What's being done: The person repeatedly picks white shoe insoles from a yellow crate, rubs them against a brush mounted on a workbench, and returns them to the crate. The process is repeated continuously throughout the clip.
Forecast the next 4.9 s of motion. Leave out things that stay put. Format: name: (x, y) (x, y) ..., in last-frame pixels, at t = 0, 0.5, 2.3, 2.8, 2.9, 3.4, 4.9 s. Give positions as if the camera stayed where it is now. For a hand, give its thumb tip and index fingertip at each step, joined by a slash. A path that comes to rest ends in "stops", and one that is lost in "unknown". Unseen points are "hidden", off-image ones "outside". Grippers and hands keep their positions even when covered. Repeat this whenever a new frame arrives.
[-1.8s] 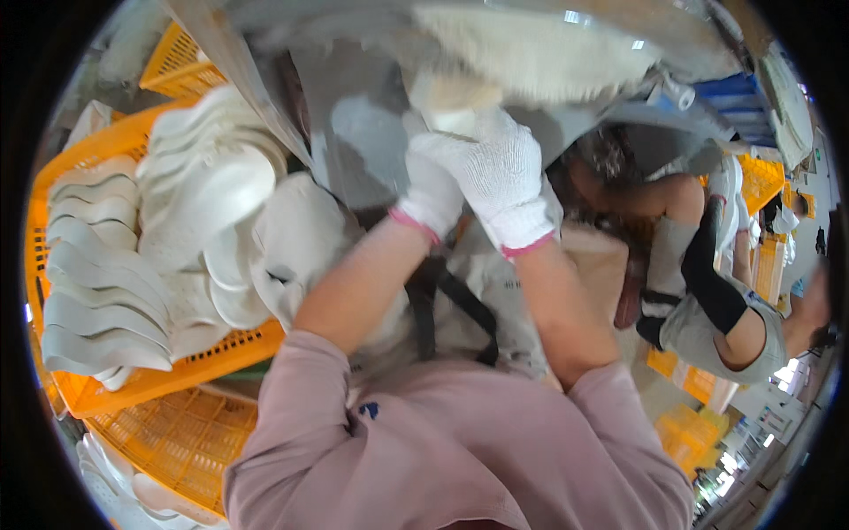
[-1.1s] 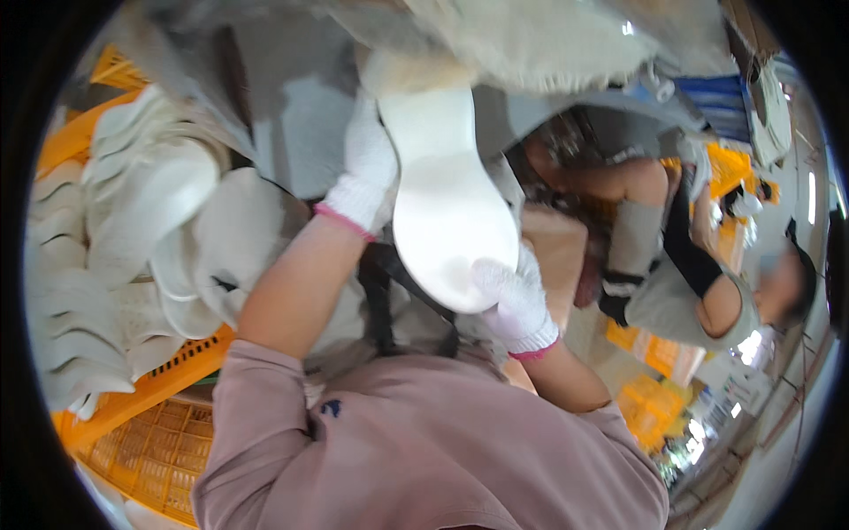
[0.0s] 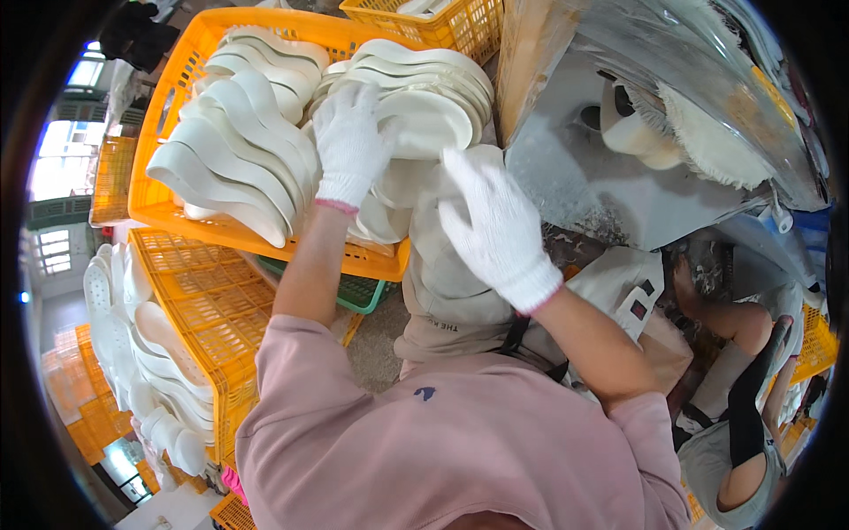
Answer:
white shoe insole: (402, 122) (404, 203) (703, 212) (666, 227) (685, 208) (617, 191) (618, 235)
left hand: (390, 120)/(376, 95) (362, 100)/(376, 97) (669, 179)/(668, 180) (659, 189)/(655, 174) (662, 188)/(659, 183) (592, 134)/(625, 161) (607, 179)/(615, 173)
right hand: (452, 204)/(456, 157) (449, 233)/(460, 225) (691, 233)/(731, 233) (675, 216)/(685, 197) (667, 252)/(678, 219) (609, 225)/(628, 195) (603, 285)/(647, 258)

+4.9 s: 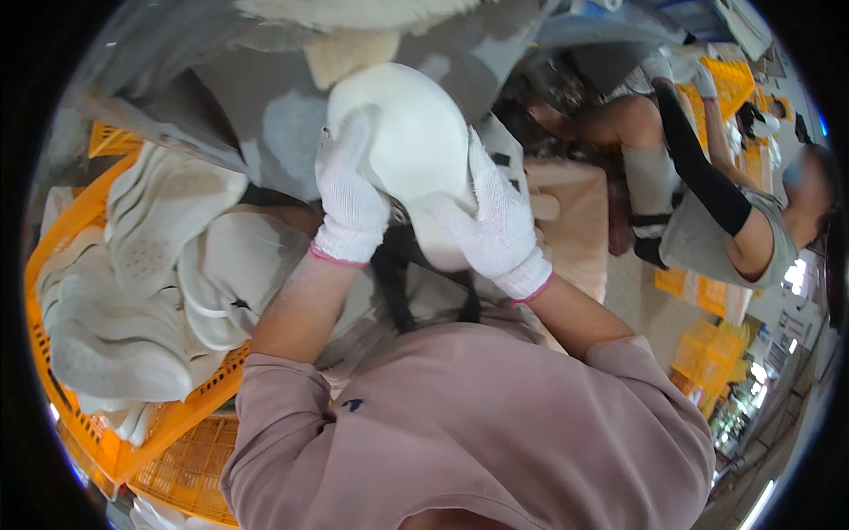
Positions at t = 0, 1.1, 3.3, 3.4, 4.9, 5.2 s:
white shoe insole: (414, 152) (400, 128) hidden hidden hidden hidden
white shoe insole: (170, 219) (170, 219) (475, 201) (491, 193) (424, 134) (466, 33)
left hand: (362, 107)/(375, 89) (354, 82)/(397, 80) (396, 124)/(394, 133) (427, 144)/(416, 145) (416, 109)/(414, 99) (447, 32)/(445, 39)
right hand: (448, 202)/(473, 139) (394, 180)/(409, 149) (547, 221)/(539, 193) (550, 219)/(546, 191) (443, 53)/(451, 34) (499, 63)/(534, 28)

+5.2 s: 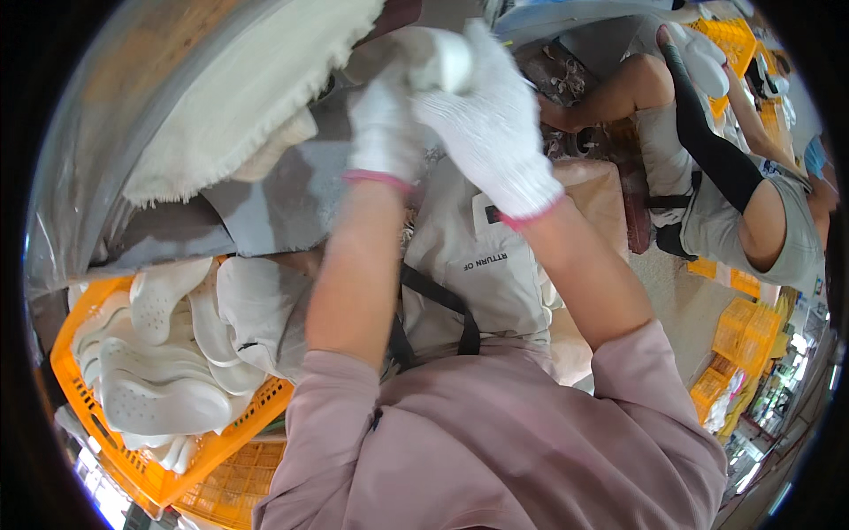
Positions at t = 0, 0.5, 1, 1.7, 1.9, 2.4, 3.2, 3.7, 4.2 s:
white shoe insole: (418, 60) (435, 108) (351, 172) (337, 166) (364, 176) (330, 137) (386, 171) (411, 203) (430, 161)
left hand: (395, 65)/(402, 69) (413, 93)/(418, 86) (298, 120)/(338, 105) (281, 115)/(326, 98) (317, 130)/(358, 118) (335, 131)/(326, 117) (298, 138)/(330, 114) (310, 127)/(342, 104) (372, 174)/(366, 150)
right hand: (442, 97)/(480, 41) (453, 163)/(428, 109) (360, 214)/(342, 175) (335, 253)/(329, 215) (356, 254)/(370, 179) (317, 191)/(341, 151) (459, 217)/(443, 185) (457, 261)/(447, 232) (518, 260)/(515, 224)

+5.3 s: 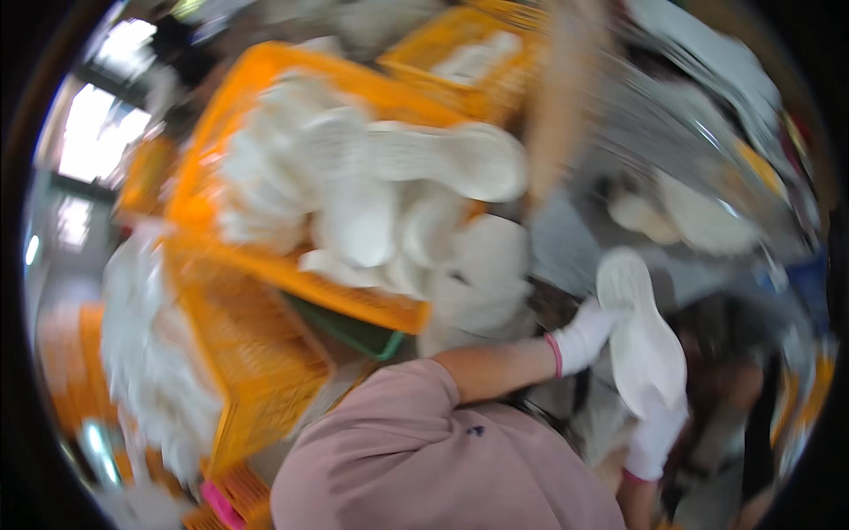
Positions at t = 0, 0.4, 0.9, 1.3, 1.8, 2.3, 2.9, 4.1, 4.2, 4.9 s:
white shoe insole: (639, 331) (640, 241) (686, 246) (663, 305) (628, 253) (626, 282) (628, 252) (633, 282) (635, 296) hidden
left hand: (622, 301)/(625, 296) (631, 220)/(618, 205) (679, 222)/(672, 232) (664, 261)/(659, 258) (616, 205)/(636, 221) (627, 217)/(646, 235) (617, 205)/(634, 211) (628, 230)/(628, 235) (622, 243)/(612, 243) (305, 190)/(276, 159)
right hand: (646, 374)/(658, 349) (675, 255)/(681, 244) (688, 279)/(725, 268) (677, 280)/(694, 256) (621, 290)/(638, 262) (607, 286)/(619, 268) (607, 280)/(639, 259) (623, 365)/(622, 343) (635, 379)/(635, 356) (504, 317)/(521, 256)

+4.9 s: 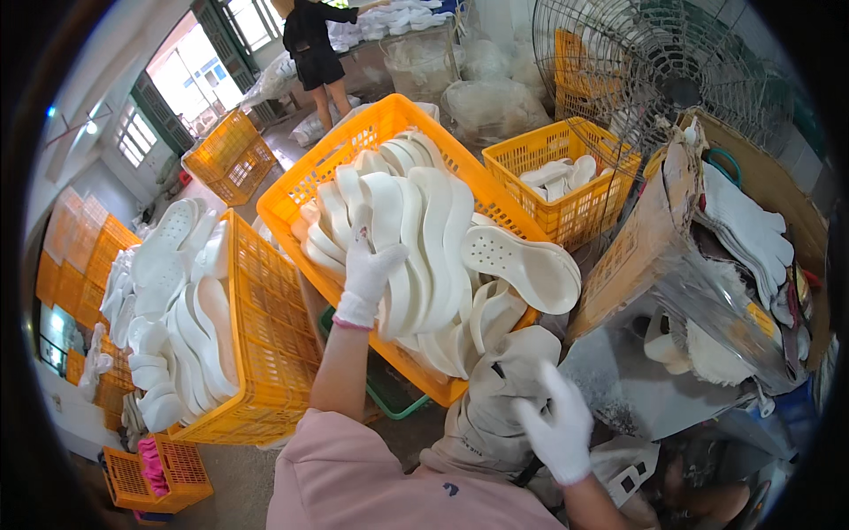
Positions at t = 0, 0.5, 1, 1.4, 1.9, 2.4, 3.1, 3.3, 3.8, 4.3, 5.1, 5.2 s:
white shoe insole: (454, 245) (474, 273) (479, 237) (457, 297) (622, 474) (667, 449) (684, 422) (682, 375) (670, 405) (636, 385) (629, 401) (640, 374)
white shoe insole: (387, 245) (350, 265) (408, 237) (409, 305) (424, 286) (440, 267) stops
white shoe insole: (427, 249) (447, 275) (439, 279) (432, 281) (463, 278) stops
left hand: (400, 250)/(380, 211) (367, 267)/(353, 232) (418, 252)/(394, 212) (408, 320)/(414, 287) (500, 286)/(508, 285) (674, 404)/(676, 398) (677, 387)/(673, 387) (685, 361)/(673, 362) (676, 381)/(677, 390) (648, 343)/(659, 353) (637, 338)/(656, 365) (641, 324)/(659, 349)
right hand: (525, 408)/(555, 363) (454, 318)/(476, 259) (455, 268)/(478, 234) (433, 376)/(456, 292) (639, 490)/(629, 461) (655, 488)/(682, 478) (676, 418)/(708, 412) (685, 397)/(706, 395) (665, 435)/(675, 411) (633, 405)/(648, 392) (611, 411)/(644, 400) (622, 394)/(650, 383)

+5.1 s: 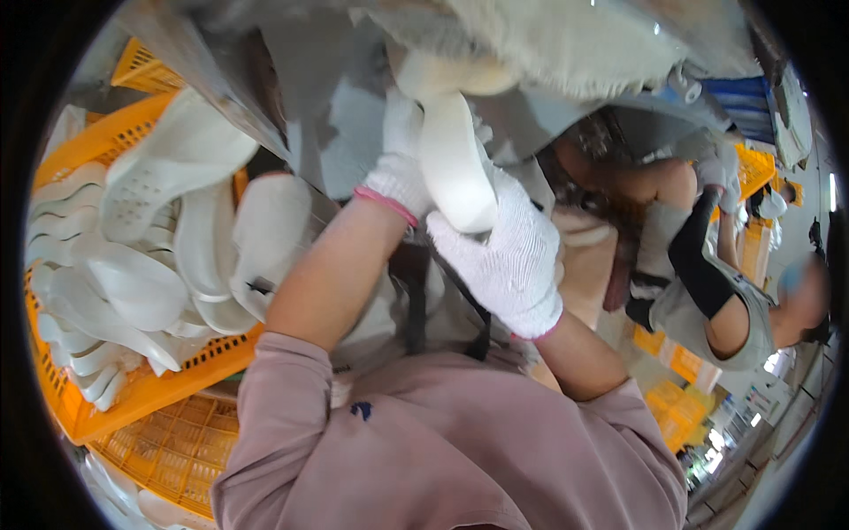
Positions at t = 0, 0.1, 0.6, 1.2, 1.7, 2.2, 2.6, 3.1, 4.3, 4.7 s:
white shoe insole: (454, 156) (439, 113) (453, 142) (479, 167) (573, 294) hidden hidden hidden hidden hidden
white shoe insole: (106, 318) (106, 318) (106, 318) (106, 318) (90, 323) (384, 266) (568, 134) (537, 140) (454, 132) (455, 108)
left hand: (397, 74)/(454, 86) (385, 55)/(442, 65) (407, 88)/(454, 87) (427, 82)/(453, 74) (112, 277)/(76, 306) (333, 275)/(352, 218) (514, 90)/(507, 81) (524, 116)/(509, 111) (429, 78)/(459, 91) (474, 120)/(457, 96)
right hand: (434, 210)/(473, 157) (429, 171)/(463, 126) (431, 196)/(458, 154) (504, 232)/(495, 200) (581, 283)/(592, 262) (471, 332)/(493, 265) (589, 185)/(595, 152) (541, 140)/(570, 102) (452, 173)/(469, 137) (444, 121)/(465, 112)

